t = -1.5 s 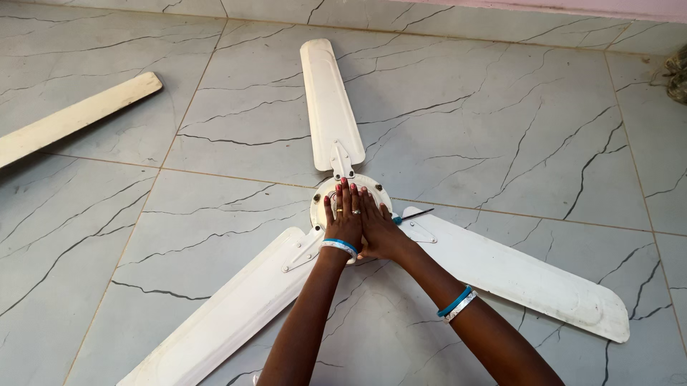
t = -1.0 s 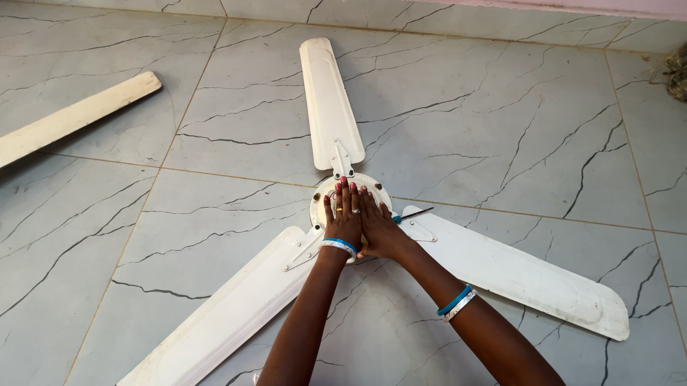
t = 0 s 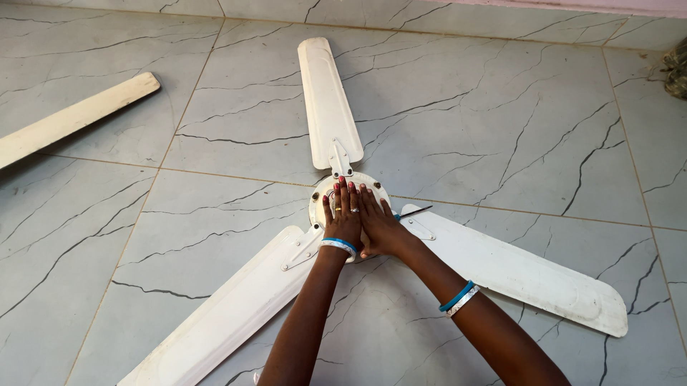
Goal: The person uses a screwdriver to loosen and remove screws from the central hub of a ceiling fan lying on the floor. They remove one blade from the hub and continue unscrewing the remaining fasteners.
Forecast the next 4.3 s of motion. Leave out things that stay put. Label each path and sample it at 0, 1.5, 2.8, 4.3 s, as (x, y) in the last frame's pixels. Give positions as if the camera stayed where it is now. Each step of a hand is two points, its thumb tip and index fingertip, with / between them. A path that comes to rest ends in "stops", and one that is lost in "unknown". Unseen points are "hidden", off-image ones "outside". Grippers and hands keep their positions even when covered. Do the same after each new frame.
teal-handled screwdriver: (405, 216) (375, 204) (369, 221) hidden
left hand: (358, 224)/(352, 186) (347, 226)/(346, 212) (368, 201)/(370, 186) (371, 229)/(369, 190)
right hand: (362, 260)/(356, 192) (371, 200)/(367, 182) (369, 220)/(364, 202) (369, 221)/(368, 211)

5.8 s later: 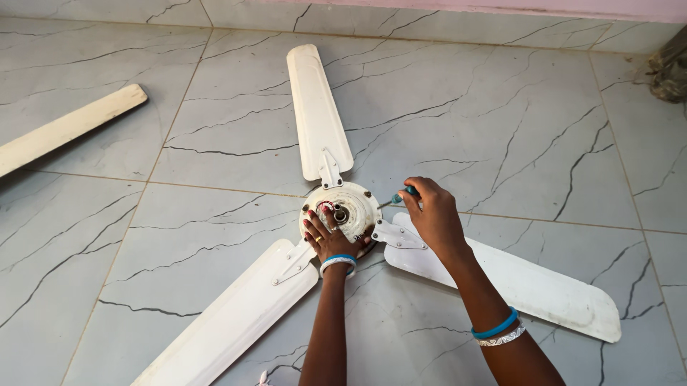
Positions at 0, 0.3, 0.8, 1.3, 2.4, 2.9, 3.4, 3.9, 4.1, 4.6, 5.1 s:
teal-handled screwdriver: (397, 198) (391, 191) (388, 187) (381, 185) (385, 187) (329, 203) stops
right hand: (399, 194)/(406, 184) (397, 189)/(402, 176) (389, 187)/(392, 176) (388, 184)/(383, 171) (379, 179)/(392, 179) (339, 200)/(339, 192) (332, 202)/(330, 194) (329, 206)/(320, 196) (330, 204)/(319, 193) (334, 209)/(326, 201) (338, 208)/(330, 197)

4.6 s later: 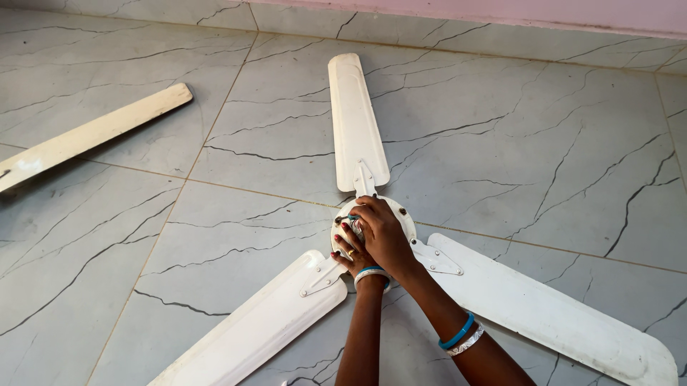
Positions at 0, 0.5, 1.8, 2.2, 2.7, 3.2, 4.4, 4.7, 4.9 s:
teal-handled screwdriver: (350, 219) (352, 218) (421, 224) (399, 212) (393, 216) (370, 236) (360, 240) (360, 243) (358, 247)
left hand: (381, 248)/(358, 221) (382, 250)/(361, 222) (391, 263)/(361, 217) (389, 261)/(360, 218) (392, 259)/(361, 219) (385, 257)/(363, 223) (361, 266)/(323, 236) (358, 274)/(323, 238) (357, 273)/(323, 237)
right hand: (362, 222)/(354, 214) (366, 222)/(359, 211) (428, 223)/(428, 207) (413, 215)/(414, 200) (405, 218)/(406, 202) (380, 245)/(379, 233) (366, 241)/(366, 224) (366, 243)/(366, 225) (363, 245)/(362, 230)

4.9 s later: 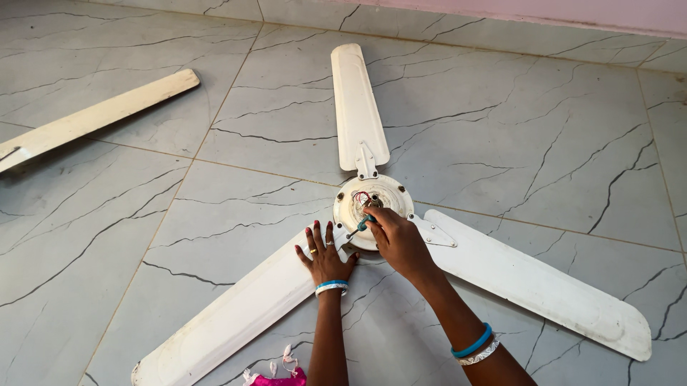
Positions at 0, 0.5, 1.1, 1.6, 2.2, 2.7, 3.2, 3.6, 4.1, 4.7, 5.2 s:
right hand: (367, 224)/(366, 209) (368, 225)/(364, 212) (363, 224)/(361, 211) (361, 222)/(358, 208) (360, 221)/(357, 207) (360, 220)/(359, 205) (359, 221)/(347, 206) (351, 228)/(353, 214) (359, 224)/(353, 210) (368, 218)/(359, 213) (369, 219)/(360, 207)

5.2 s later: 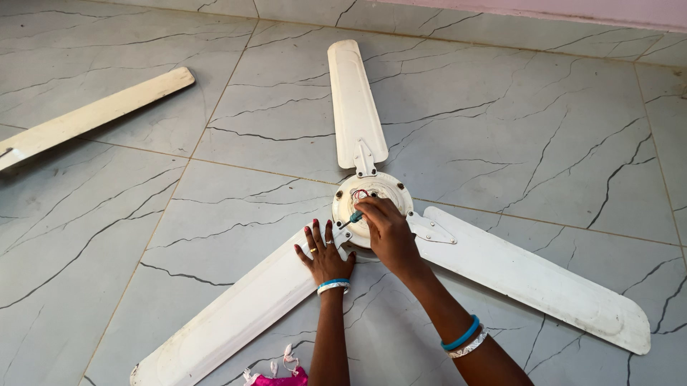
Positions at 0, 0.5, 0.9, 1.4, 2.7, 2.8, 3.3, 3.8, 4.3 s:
right hand: (366, 216)/(357, 204) (367, 218)/(359, 205) (366, 218)/(357, 206) (366, 218)/(356, 205) (363, 217)/(363, 205) (363, 219)/(360, 208) (352, 230)/(352, 215) stops

